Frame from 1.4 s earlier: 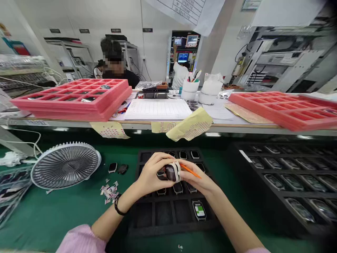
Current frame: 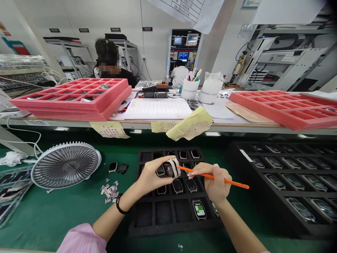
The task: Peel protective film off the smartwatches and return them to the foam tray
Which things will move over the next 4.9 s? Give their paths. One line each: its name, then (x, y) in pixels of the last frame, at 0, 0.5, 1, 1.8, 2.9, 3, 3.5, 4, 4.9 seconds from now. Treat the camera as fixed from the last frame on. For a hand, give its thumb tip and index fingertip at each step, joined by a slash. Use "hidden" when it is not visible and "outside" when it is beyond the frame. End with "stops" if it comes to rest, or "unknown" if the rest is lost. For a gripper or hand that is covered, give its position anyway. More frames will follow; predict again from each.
orange plastic pry stick: (213, 177) (217, 179) (220, 179) (216, 180) (188, 167) (189, 167) (193, 165) (179, 206) (224, 204)
silver smartwatch with dark screen: (169, 169) (170, 169) (171, 170) (171, 171) (172, 165) (172, 166) (166, 162) (144, 199) (146, 213)
silver smartwatch with dark screen: (176, 167) (177, 167) (179, 169) (179, 169) (179, 163) (178, 164) (180, 164) (169, 208) (165, 210)
left hand: (171, 175)/(175, 158) (172, 176)/(176, 158) (173, 177)/(177, 159) (173, 177)/(178, 160) (176, 172)/(175, 157) (176, 173)/(175, 157) (171, 169)/(168, 153) (146, 195)/(148, 190) (197, 218)/(194, 203)
right hand: (216, 167)/(194, 177) (217, 167)/(195, 175) (218, 167)/(196, 177) (215, 167)/(193, 177) (173, 169)/(187, 170) (174, 168)/(187, 170) (182, 162)/(191, 170) (167, 202)/(178, 212) (216, 202)/(216, 202)

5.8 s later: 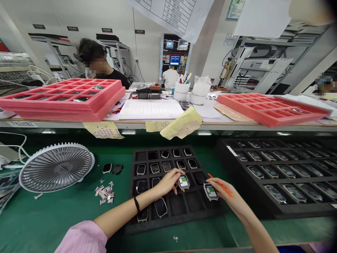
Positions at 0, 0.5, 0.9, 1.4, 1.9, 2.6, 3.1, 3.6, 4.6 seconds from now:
orange plastic pry stick: (221, 186) (182, 157) (185, 160) stops
silver smartwatch with green display: (184, 182) (162, 163) (163, 163) (163, 163) (163, 163) (163, 163) (162, 160) stops
silver smartwatch with green display: (210, 191) (171, 160) (174, 161) stops
left hand: (182, 173)/(185, 174) (165, 162)/(166, 157) (164, 161)/(166, 158) (166, 164)/(167, 159) (164, 162)/(166, 158) (163, 162)/(166, 158) (166, 164)/(165, 156) (164, 161)/(165, 156) (166, 164)/(165, 155)
right hand: (211, 181)/(206, 182) (174, 157)/(172, 154) (174, 162)/(174, 158) stops

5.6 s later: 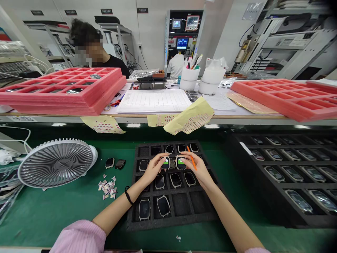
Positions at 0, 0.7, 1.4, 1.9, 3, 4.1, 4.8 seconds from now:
orange plastic pry stick: (192, 159) (192, 159) (193, 159) (191, 158) (190, 159) (191, 159) (181, 154)
silver smartwatch with green display: (165, 162) (165, 162) (164, 161) (165, 157) (165, 162) (165, 161) (164, 155)
silver smartwatch with green display: (181, 162) (180, 162) (182, 162) (182, 160) (182, 164) (182, 164) (173, 157)
left hand: (166, 158)/(169, 156) (164, 157)/(168, 154) (164, 156)/(167, 154) (169, 160)/(166, 148) (170, 163)/(170, 156) (171, 166)/(169, 154) (166, 162)/(166, 148)
right hand: (181, 159)/(180, 154) (183, 157)/(179, 153) (183, 158)/(180, 155) (180, 162)/(180, 153) (179, 165)/(180, 157) (182, 157)/(180, 154) (168, 162)/(170, 147)

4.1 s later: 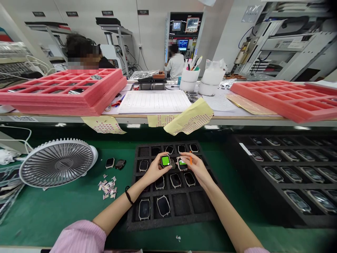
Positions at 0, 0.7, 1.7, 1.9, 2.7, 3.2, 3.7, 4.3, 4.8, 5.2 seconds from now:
orange plastic pry stick: (191, 160) (181, 154) (177, 155) (180, 161) (182, 163) (214, 175) (214, 184) (211, 182) (208, 179) (192, 157)
silver smartwatch with green display: (165, 161) (164, 156) (162, 161) (163, 163) (166, 168) (162, 165) (162, 166) (164, 166) (163, 164) (165, 167)
silver smartwatch with green display: (182, 164) (173, 157) (169, 159) (170, 162) (173, 166) (169, 163) (170, 164) stops
left hand: (171, 166)/(169, 154) (166, 162)/(166, 148) (161, 165)/(168, 152) (163, 166)/(169, 153) (168, 171)/(173, 158) stops
right hand: (181, 158)/(180, 154) (168, 162)/(170, 147) (167, 164)/(163, 148) (170, 164)/(162, 157) (169, 172)/(162, 154) (215, 167)/(190, 173) (207, 172)/(187, 173) (204, 171)/(184, 175) (202, 169)/(180, 175) (184, 157)/(180, 159)

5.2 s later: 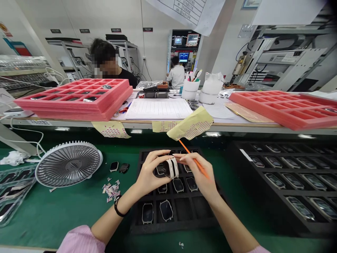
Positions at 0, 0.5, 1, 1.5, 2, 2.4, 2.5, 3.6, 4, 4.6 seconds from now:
orange plastic pry stick: (194, 160) (184, 163) (189, 170) (189, 170) (182, 165) (181, 164) (197, 160) (207, 186) (209, 187) (242, 202)
silver smartwatch with green display: (170, 169) (169, 172) (170, 171) (170, 172) (168, 172) (168, 172) (166, 169) (167, 168) (167, 168) (174, 182)
silver smartwatch with green display: (175, 167) (177, 168) (177, 169) (177, 169) (175, 171) (174, 170) (172, 167) (173, 166) (173, 167) (182, 182)
left hand: (170, 173)/(173, 159) (173, 176)/(176, 162) (175, 176)/(177, 162) (174, 176)/(177, 163) (175, 178)/(175, 162) (174, 178)/(174, 161) (172, 174)/(172, 158) (170, 173)/(171, 157) (170, 173)/(172, 157) (179, 193)/(182, 177)
right hand: (187, 159)/(183, 162) (174, 174)/(186, 169) (171, 177)/(172, 166) (171, 178)/(175, 168) (173, 174)/(183, 170) (173, 169)/(179, 168) (188, 154)/(177, 153) (205, 177)/(185, 179) (206, 178)/(186, 180) (240, 193)/(215, 188)

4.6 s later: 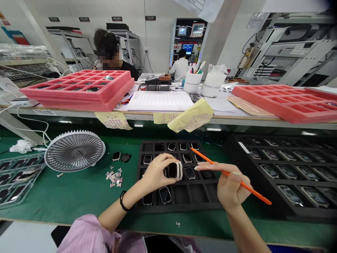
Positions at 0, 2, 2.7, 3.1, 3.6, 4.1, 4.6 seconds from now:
orange plastic pry stick: (231, 176) (122, 187) stops
silver smartwatch with green display: (173, 170) (181, 208) stops
silver smartwatch with green display: (180, 170) (198, 208) stops
left hand: (177, 179)/(180, 165) (143, 189)/(148, 182) (159, 153)/(162, 146) (158, 155)/(164, 146) (169, 154)/(176, 148) (180, 154)/(184, 148) (182, 154)/(187, 149)
right hand: (232, 175)/(210, 172) (132, 196)/(128, 189) (152, 216)/(145, 209) (144, 220)/(138, 213) (143, 218)/(136, 211) (143, 218)/(138, 212) (140, 218)/(140, 213)

